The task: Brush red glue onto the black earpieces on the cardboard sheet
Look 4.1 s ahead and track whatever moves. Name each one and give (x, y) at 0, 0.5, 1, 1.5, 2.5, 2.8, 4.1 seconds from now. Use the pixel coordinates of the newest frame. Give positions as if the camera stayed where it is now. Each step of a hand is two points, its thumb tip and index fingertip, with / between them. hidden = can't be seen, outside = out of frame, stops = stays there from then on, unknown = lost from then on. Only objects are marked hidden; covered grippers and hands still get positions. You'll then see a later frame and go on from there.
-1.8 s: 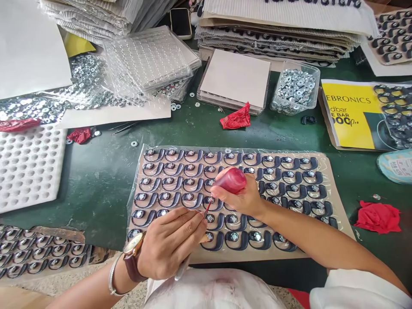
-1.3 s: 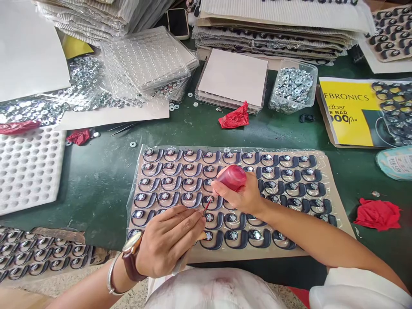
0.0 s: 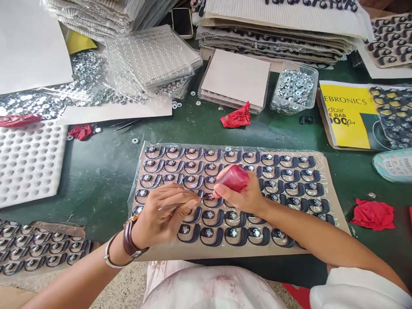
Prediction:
red glue squeeze bottle: (232, 179) (232, 183) (235, 158) (229, 163) (233, 157) (235, 157) (230, 147)
thin brush with red tip: (178, 211) (181, 194) (191, 213) (200, 213) (198, 208) (195, 205) (197, 192)
left hand: (193, 201)/(202, 203) (193, 195)/(200, 198) (197, 212)/(207, 203) (202, 211)/(211, 201) (203, 205)/(212, 197) (198, 202)/(211, 195) (201, 190)/(210, 182)
right hand: (214, 189)/(218, 188) (213, 193)/(223, 192) (218, 164)/(224, 167) (212, 172)/(219, 171) (216, 159)/(223, 171) (218, 160)/(223, 171) (213, 153)/(218, 153)

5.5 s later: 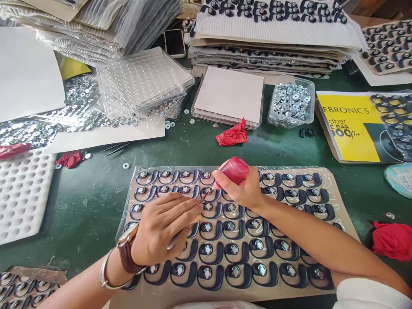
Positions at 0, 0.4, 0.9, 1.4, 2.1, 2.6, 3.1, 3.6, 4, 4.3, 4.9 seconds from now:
red glue squeeze bottle: (232, 171) (231, 173) (225, 179) (232, 155) (223, 156) (226, 154) (224, 155) (229, 154) (224, 157) (236, 149) (282, 277)
thin brush with red tip: (189, 221) (182, 209) (177, 189) (189, 207) (195, 205) (196, 204) (196, 204) (189, 200) (181, 185) (175, 193) outside
left hand: (187, 221)/(205, 212) (190, 207)/(202, 205) (189, 188)/(196, 191) (193, 208)/(203, 199) (199, 209)/(207, 197) (198, 209)/(206, 197) (198, 208)/(207, 197) (189, 198)/(204, 192) (188, 184)/(198, 183) (184, 189)/(194, 188) outside
right hand: (213, 174)/(218, 183) (212, 177)/(218, 184) (206, 189)/(215, 184) (210, 161)/(219, 165) (205, 160)/(211, 166) (208, 156)/(213, 163) (206, 157)/(211, 165) (212, 155)/(216, 167) (207, 161)/(213, 170) (218, 149)/(222, 162) (260, 293)/(261, 270)

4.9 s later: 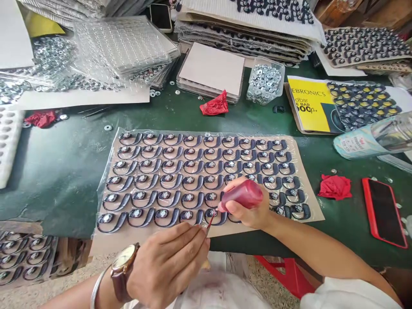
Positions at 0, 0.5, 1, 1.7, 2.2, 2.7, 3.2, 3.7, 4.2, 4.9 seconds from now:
red glue squeeze bottle: (243, 195) (238, 200) (244, 194) (242, 193) (240, 201) (261, 187) (237, 179) (240, 177) (238, 174) (238, 179)
thin brush with red tip: (198, 253) (202, 250) (202, 249) (195, 258) (189, 232) (193, 241) (202, 236) (203, 236) (203, 234) (192, 218)
left hand: (202, 263)/(209, 245) (205, 259)/(211, 245) (203, 256)/(210, 242) (202, 251)/(211, 240) (196, 227)/(208, 227) (199, 236)/(211, 234) (207, 232)/(212, 220) (205, 234)/(212, 223) (204, 232)/(212, 220) (197, 213)/(210, 211)
right hand: (225, 207)/(228, 196) (218, 213)/(222, 200) (224, 201)/(229, 199) (223, 198)/(227, 200) (221, 213)/(226, 206) (240, 211)/(240, 193) (219, 188)/(224, 187) (221, 185)/(228, 185) (220, 180)/(224, 183) (220, 188)/(225, 190)

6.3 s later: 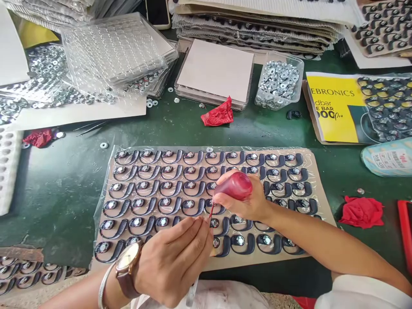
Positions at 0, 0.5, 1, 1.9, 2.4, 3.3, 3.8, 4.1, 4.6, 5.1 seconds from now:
red glue squeeze bottle: (234, 186) (237, 181) (236, 181) (239, 183) (240, 188) (244, 173) (234, 181) (249, 176) (250, 166) (240, 165)
thin brush with red tip: (202, 253) (201, 250) (200, 252) (194, 243) (186, 229) (198, 249) (198, 249) (199, 251) (199, 247) (199, 230)
left hand: (202, 260)/(213, 237) (198, 261)/(212, 237) (199, 258)/(212, 236) (201, 239)/(211, 228) (194, 223)/(208, 220) (198, 252)/(211, 234) (201, 251)/(210, 233) (197, 256)/(212, 234) (196, 258)/(212, 235) (195, 235)/(210, 214)
right hand: (215, 197)/(224, 197) (218, 188)/(223, 189) (217, 188)/(222, 190) (221, 188)/(225, 196) (218, 198)/(228, 199) (227, 177)/(229, 186) (215, 190)/(219, 187) (229, 184)/(233, 190) (252, 175)/(239, 176) (220, 174)/(227, 175)

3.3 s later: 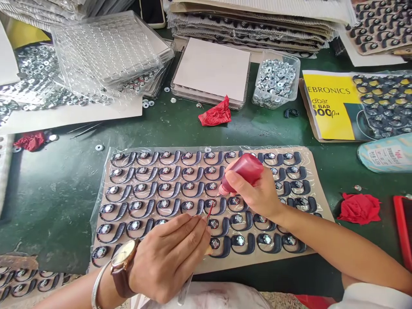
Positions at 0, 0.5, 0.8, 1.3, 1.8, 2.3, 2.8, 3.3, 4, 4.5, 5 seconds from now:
red glue squeeze bottle: (243, 173) (233, 181) (248, 176) (249, 166) (239, 166) (233, 172) (235, 169) (238, 169) stops
thin brush with red tip: (198, 251) (197, 252) (199, 253) (199, 250) (199, 232) (203, 227) (203, 228) (202, 228) (201, 229) (201, 229) (193, 215)
left hand: (198, 255)/(210, 235) (200, 254)/(210, 235) (197, 260)/(212, 236) (196, 261)/(212, 237) (194, 238)/(210, 216) (202, 236)/(213, 215) (199, 234)/(213, 214) (198, 234)/(213, 215) (199, 229)/(213, 213) (203, 225)/(213, 213) (195, 210)/(211, 204)
right hand: (226, 178)/(228, 187) (214, 191)/(218, 188) (228, 184)/(232, 191) (251, 175)/(238, 176) (219, 175)/(225, 176) (213, 182)/(218, 174) (215, 177)/(222, 174) (218, 178)/(224, 176) (218, 171)/(223, 172) (220, 170)/(225, 177) (219, 175)/(223, 176)

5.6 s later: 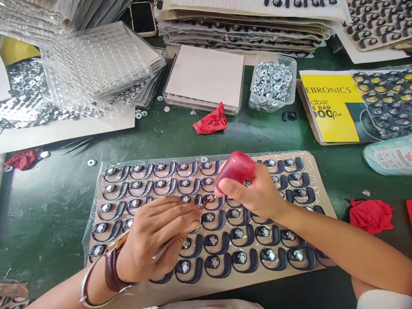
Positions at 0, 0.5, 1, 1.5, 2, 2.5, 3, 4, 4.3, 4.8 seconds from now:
red glue squeeze bottle: (235, 171) (239, 156) (228, 163) (230, 161) (230, 159) (234, 159) (230, 164) (227, 162) (238, 144) (226, 137)
thin brush with red tip: (181, 230) (187, 241) (195, 224) (196, 224) (195, 224) (190, 218) (178, 200) (194, 225) (192, 221) (193, 196)
left hand: (186, 223)/(204, 220) (194, 237)/(205, 222) (196, 228)/(207, 210) (196, 229)/(206, 209) (191, 229)/(206, 209) (194, 214)/(206, 204) (185, 196)/(199, 194) (198, 232)/(207, 213) (193, 221)/(205, 207) (195, 198)/(205, 186)
right hand: (215, 186)/(221, 191) (219, 171)/(225, 168) (207, 175)/(215, 168) (209, 170)/(220, 170) (210, 167)/(218, 166) (214, 163)/(219, 168) (209, 172)/(218, 173) (208, 172)/(212, 167) (223, 149)/(224, 154) (210, 140)/(215, 150)

